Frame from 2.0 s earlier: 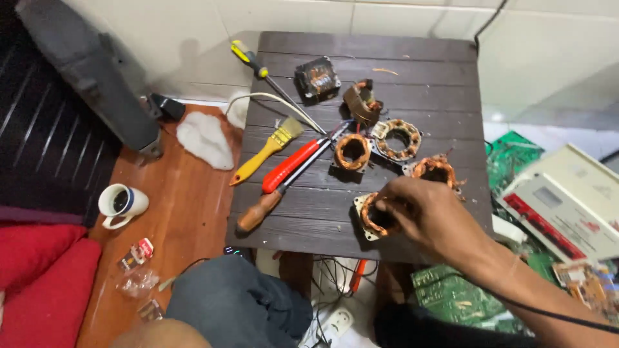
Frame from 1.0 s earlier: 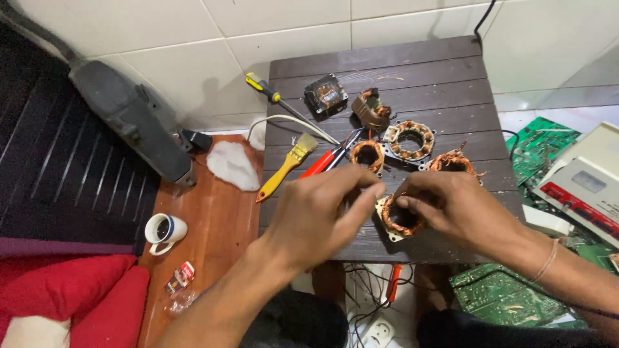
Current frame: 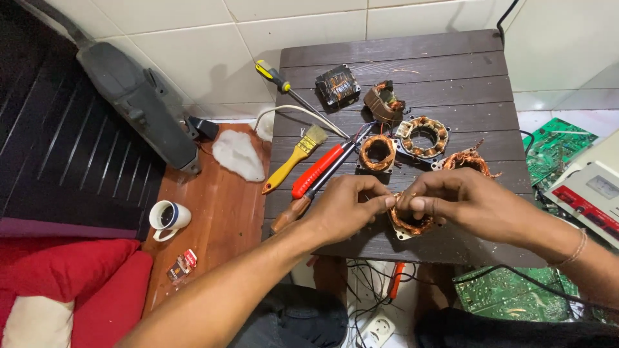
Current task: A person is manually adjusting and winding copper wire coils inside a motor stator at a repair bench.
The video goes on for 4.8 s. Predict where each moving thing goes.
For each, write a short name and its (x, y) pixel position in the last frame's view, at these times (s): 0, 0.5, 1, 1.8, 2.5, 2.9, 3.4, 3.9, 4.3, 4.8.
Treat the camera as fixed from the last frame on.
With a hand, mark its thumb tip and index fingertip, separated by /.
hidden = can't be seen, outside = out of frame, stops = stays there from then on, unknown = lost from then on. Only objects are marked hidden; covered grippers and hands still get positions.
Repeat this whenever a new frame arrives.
left hand: (394, 201)/(393, 203) (383, 209)/(379, 213) (385, 216)/(384, 221) (377, 199)/(382, 187) (382, 209)/(383, 192) (371, 220)/(383, 215) (377, 195)/(368, 201) (369, 199)/(366, 192) (379, 203)/(373, 202) (390, 215)/(378, 210)
right hand: (410, 204)/(401, 213) (412, 192)/(407, 206) (424, 183)/(403, 182) (407, 179)/(404, 177) (400, 212)/(399, 210) (397, 190)/(395, 189) (408, 180)/(410, 162) (378, 255)/(394, 239) (421, 207)/(410, 208) (433, 195)/(420, 197)

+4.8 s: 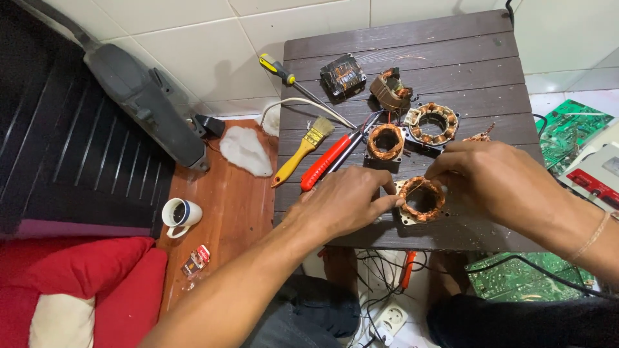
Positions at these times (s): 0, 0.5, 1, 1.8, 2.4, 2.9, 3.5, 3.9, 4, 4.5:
right hand: (444, 180)/(431, 182) (449, 170)/(446, 167) (458, 193)/(441, 180) (423, 193)/(419, 192) (420, 200)/(414, 193) (417, 198)/(412, 198) (416, 200)/(408, 196) (419, 199)/(406, 195) (420, 198)/(407, 193) (424, 196)/(417, 189)

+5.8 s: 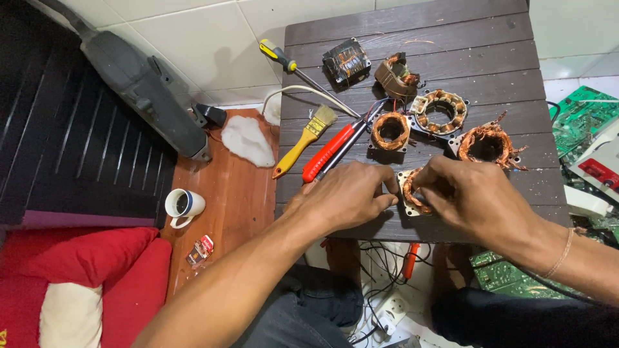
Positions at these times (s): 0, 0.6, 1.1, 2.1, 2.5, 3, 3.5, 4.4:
left hand: (395, 203)/(391, 194) (398, 204)/(393, 196) (404, 211)/(395, 206) (400, 203)/(393, 200) (402, 201)/(395, 197) (381, 187)/(377, 188) (399, 187)/(395, 190) (405, 199)/(399, 193)
right hand: (423, 196)/(421, 187) (424, 199)/(422, 195) (420, 200)/(423, 196) (424, 191)/(430, 189) (417, 197)/(422, 192) (418, 197)/(418, 191) (407, 199)/(412, 191) (415, 187)/(416, 185)

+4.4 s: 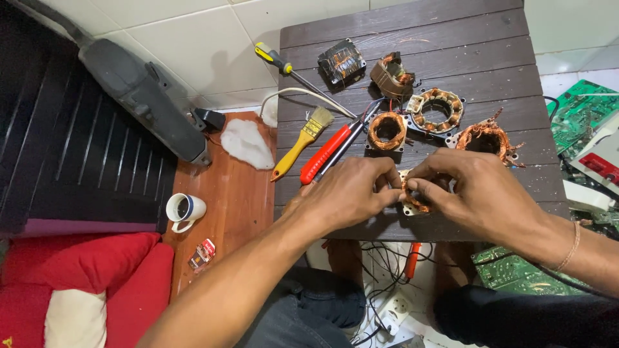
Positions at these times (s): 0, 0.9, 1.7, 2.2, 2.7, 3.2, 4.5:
left hand: (403, 197)/(396, 191) (400, 177)/(398, 183) (407, 176)/(404, 171) (378, 184)/(374, 188) (402, 190)/(394, 190) (383, 193)/(387, 203) (394, 188)/(400, 161)
right hand: (412, 185)/(413, 183) (420, 191)/(413, 182) (418, 191)/(412, 183) (427, 186)/(423, 181) (418, 184)/(422, 180) (426, 185)/(424, 178) (410, 215)/(411, 187)

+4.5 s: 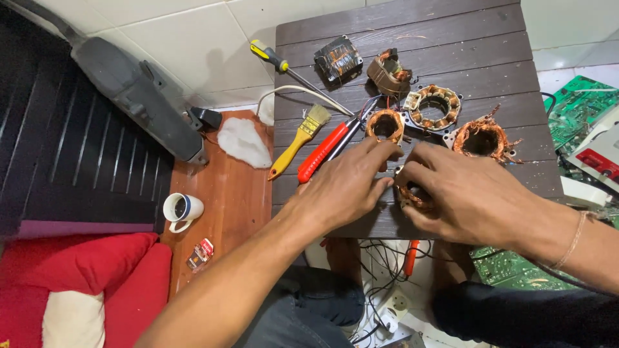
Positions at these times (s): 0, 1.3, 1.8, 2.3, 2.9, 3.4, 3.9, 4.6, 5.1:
left hand: (392, 185)/(398, 158) (404, 192)/(398, 193) (399, 165)/(397, 168) (395, 167)/(391, 174) (382, 173)/(375, 182) (384, 175)/(375, 184) (384, 189)/(377, 198) (408, 194)/(399, 195) (396, 162)/(392, 169)
right hand: (408, 212)/(409, 184) (412, 166)/(409, 160) (440, 130)/(437, 121) (399, 196)/(419, 185) (400, 211)/(407, 190) (411, 201)/(410, 199) (422, 164)/(425, 168) (410, 199)/(408, 184) (407, 196)/(402, 186)

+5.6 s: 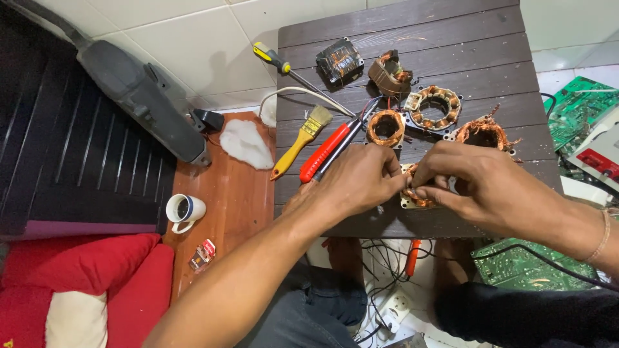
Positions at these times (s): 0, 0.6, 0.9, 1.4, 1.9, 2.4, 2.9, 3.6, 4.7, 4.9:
left hand: (401, 179)/(396, 187) (399, 181)/(398, 190) (399, 177)/(401, 192) (401, 178)/(395, 191) (401, 181)/(395, 190) (400, 180)/(392, 190) (421, 177)/(420, 168) (421, 171)/(422, 162) (416, 171)/(413, 164) (415, 170)/(412, 164)
right hand: (419, 198)/(415, 188) (439, 182)/(440, 181) (430, 174)/(434, 168) (443, 185)/(429, 174) (454, 180)/(445, 172) (445, 164)/(450, 161) (431, 164)/(432, 178) (442, 158)/(447, 187) (436, 162)/(441, 181) (437, 159)/(449, 185)

